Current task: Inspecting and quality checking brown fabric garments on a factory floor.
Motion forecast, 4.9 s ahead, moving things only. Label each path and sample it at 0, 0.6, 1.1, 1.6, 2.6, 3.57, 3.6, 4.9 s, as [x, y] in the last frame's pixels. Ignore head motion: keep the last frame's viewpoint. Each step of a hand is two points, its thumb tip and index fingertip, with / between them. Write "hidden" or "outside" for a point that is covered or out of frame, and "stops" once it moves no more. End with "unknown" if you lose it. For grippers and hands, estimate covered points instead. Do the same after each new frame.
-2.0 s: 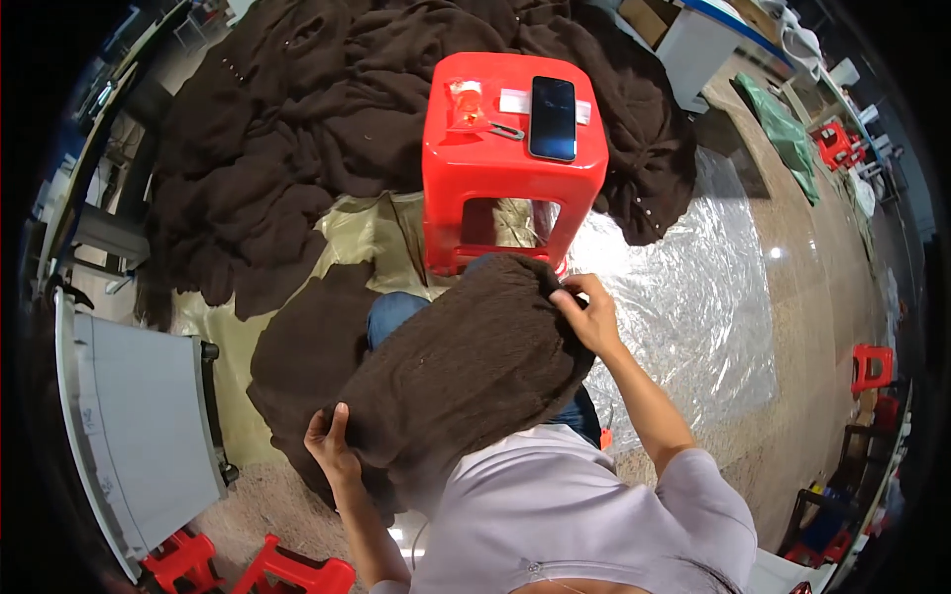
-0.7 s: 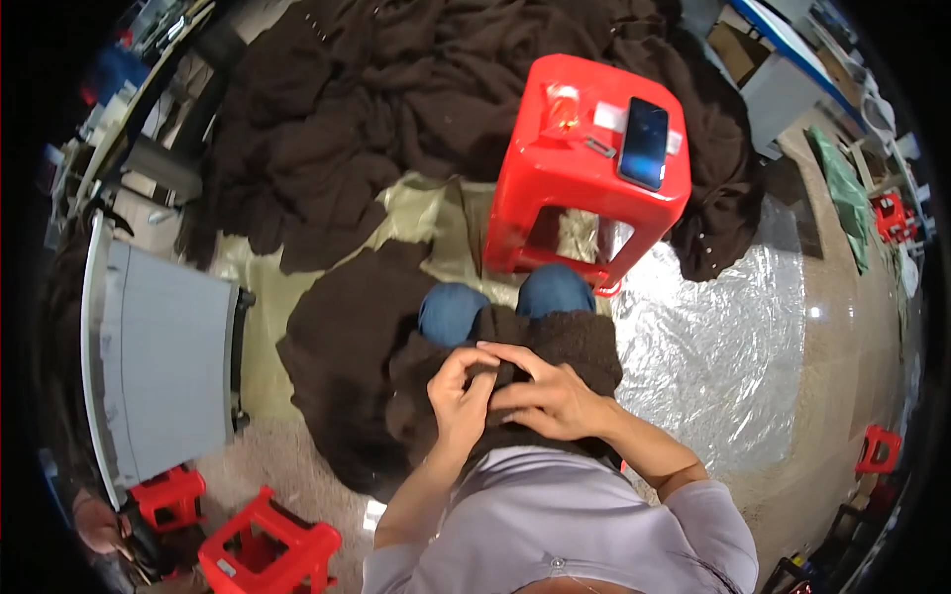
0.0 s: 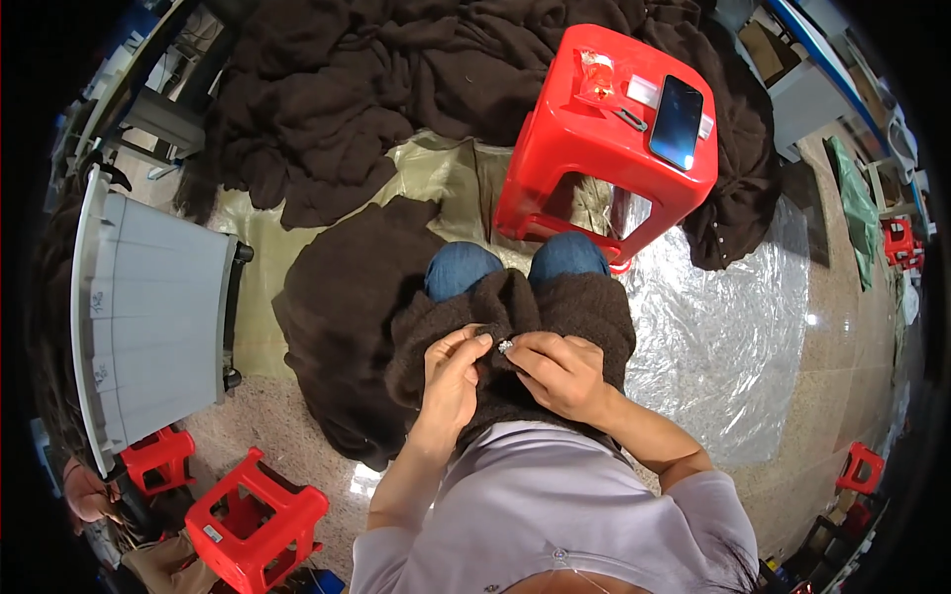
left hand: [484, 337]/[490, 330] [494, 359]/[496, 351] [485, 356]/[488, 350] [486, 353]/[485, 348] [458, 351]/[458, 352] [496, 351]/[497, 339] [496, 351]/[497, 340] [424, 336]/[430, 325]
right hand: [518, 368]/[514, 355] [515, 367]/[517, 352] [511, 375]/[519, 368] [503, 367]/[507, 344] [570, 316]/[573, 314] [505, 327]/[515, 338] [505, 327]/[515, 338] [585, 340]/[584, 327]

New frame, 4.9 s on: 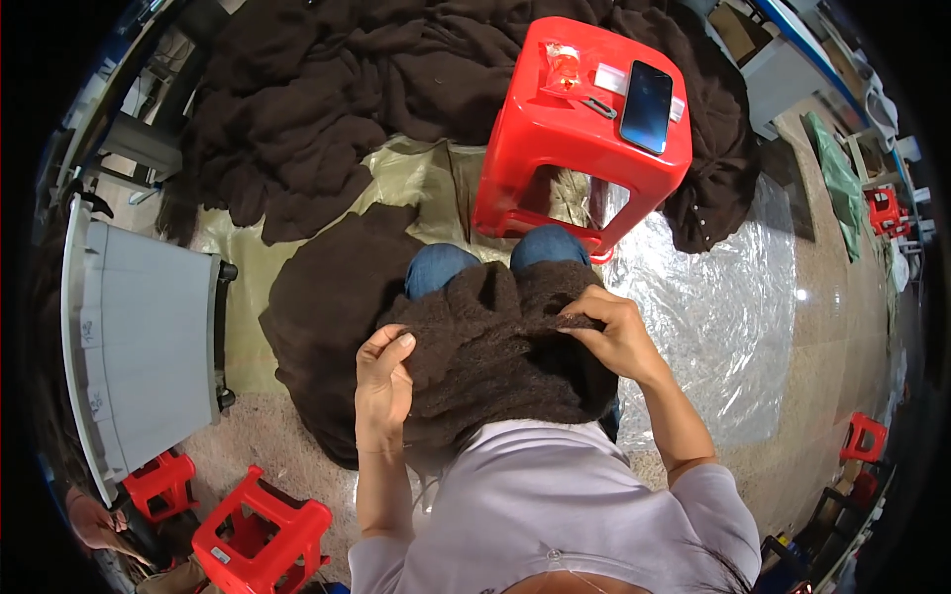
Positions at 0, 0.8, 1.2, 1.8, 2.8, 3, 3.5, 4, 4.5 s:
brown knit cardigan with buttons: [498, 347] [484, 350] [487, 353] [485, 347] [508, 353] [506, 352] [505, 354] [533, 345] [525, 347]
left hand: [406, 340]/[411, 329] [474, 347]/[476, 339] [476, 360]/[474, 346] [468, 361]/[464, 351] [511, 337]/[506, 321] [507, 337]/[504, 321] [471, 306]/[471, 289] [437, 310]/[446, 298] [431, 312]/[443, 304]
right hand: [568, 332]/[566, 319] [506, 370]/[491, 355] [501, 364]/[492, 345] [517, 337]/[518, 326] [518, 322]/[525, 321] [509, 305]/[518, 312] [508, 328]/[512, 314] [622, 348]/[634, 329] [637, 345]/[646, 322]

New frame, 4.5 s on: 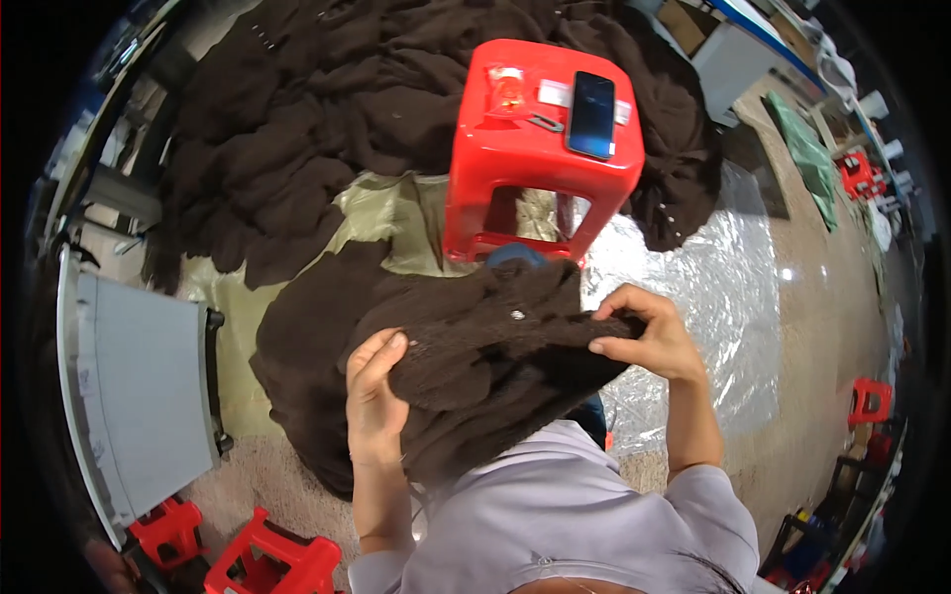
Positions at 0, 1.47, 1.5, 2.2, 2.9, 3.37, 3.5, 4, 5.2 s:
brown knit cardigan with buttons: [490, 362] [484, 365] [484, 365] [484, 364] [474, 349] [472, 365] [479, 365] [474, 369] [426, 392]
left hand: [399, 339]/[409, 331] [489, 333]/[495, 328] [489, 333]/[494, 328] [490, 340]/[486, 326] [475, 354]/[478, 345] [446, 361]/[440, 362] [446, 381]/[442, 378] [468, 355]/[466, 340] [453, 332]/[455, 322]
right hand: [602, 348]/[608, 324] [520, 355]/[508, 335] [524, 354]/[510, 330] [515, 346]/[504, 336] [497, 366]/[502, 360] [554, 349]/[539, 333] [581, 328]/[568, 315] [496, 341]/[496, 330] [459, 345]/[469, 339]

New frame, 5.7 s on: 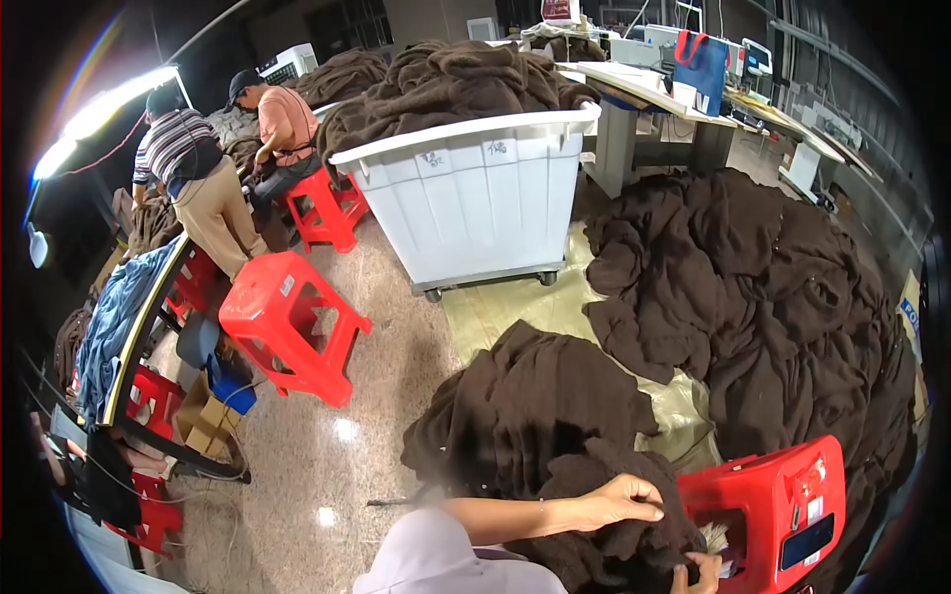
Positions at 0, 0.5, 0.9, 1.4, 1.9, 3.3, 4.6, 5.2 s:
brown knit cardigan with buttons: [612, 527] [616, 534] [625, 538] [621, 516] [602, 492] [603, 460] [613, 529] [657, 587]
left hand: [658, 518]/[659, 518] [665, 518]/[666, 523] [695, 518]/[695, 522] [680, 526]/[665, 532] [665, 526]/[670, 521] [640, 500]/[642, 493] [579, 529]/[600, 527] [603, 468]/[616, 453]
right hand: [679, 568]/[691, 556] outside/[700, 583] [765, 565]/[774, 563] [664, 552]/[674, 540] [667, 540]/[675, 530] [645, 500]/[651, 485] [596, 546]/[608, 501] outside

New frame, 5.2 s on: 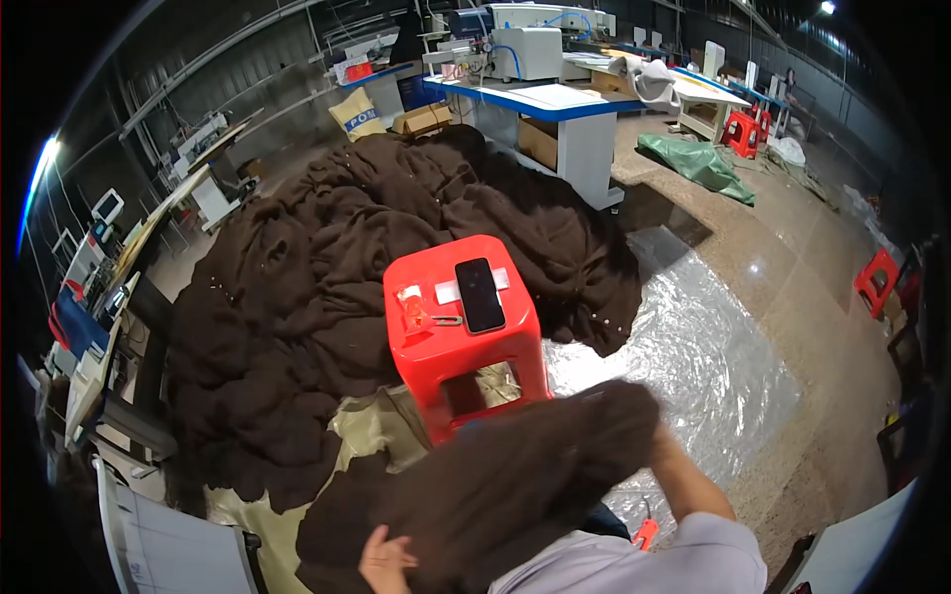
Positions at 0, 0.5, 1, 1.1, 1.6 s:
brown knit cardigan with buttons: [513, 475] [803, 398] [646, 203] [602, 161] hidden
left hand: [394, 547]/[381, 531] [326, 517]/[324, 513] [325, 552]/[326, 549] [332, 554]/[331, 551] outside
right hand: [608, 430]/[597, 401] [823, 376]/[834, 358] [671, 141]/[679, 126] [632, 132]/[651, 118] [607, 431]/[606, 427]

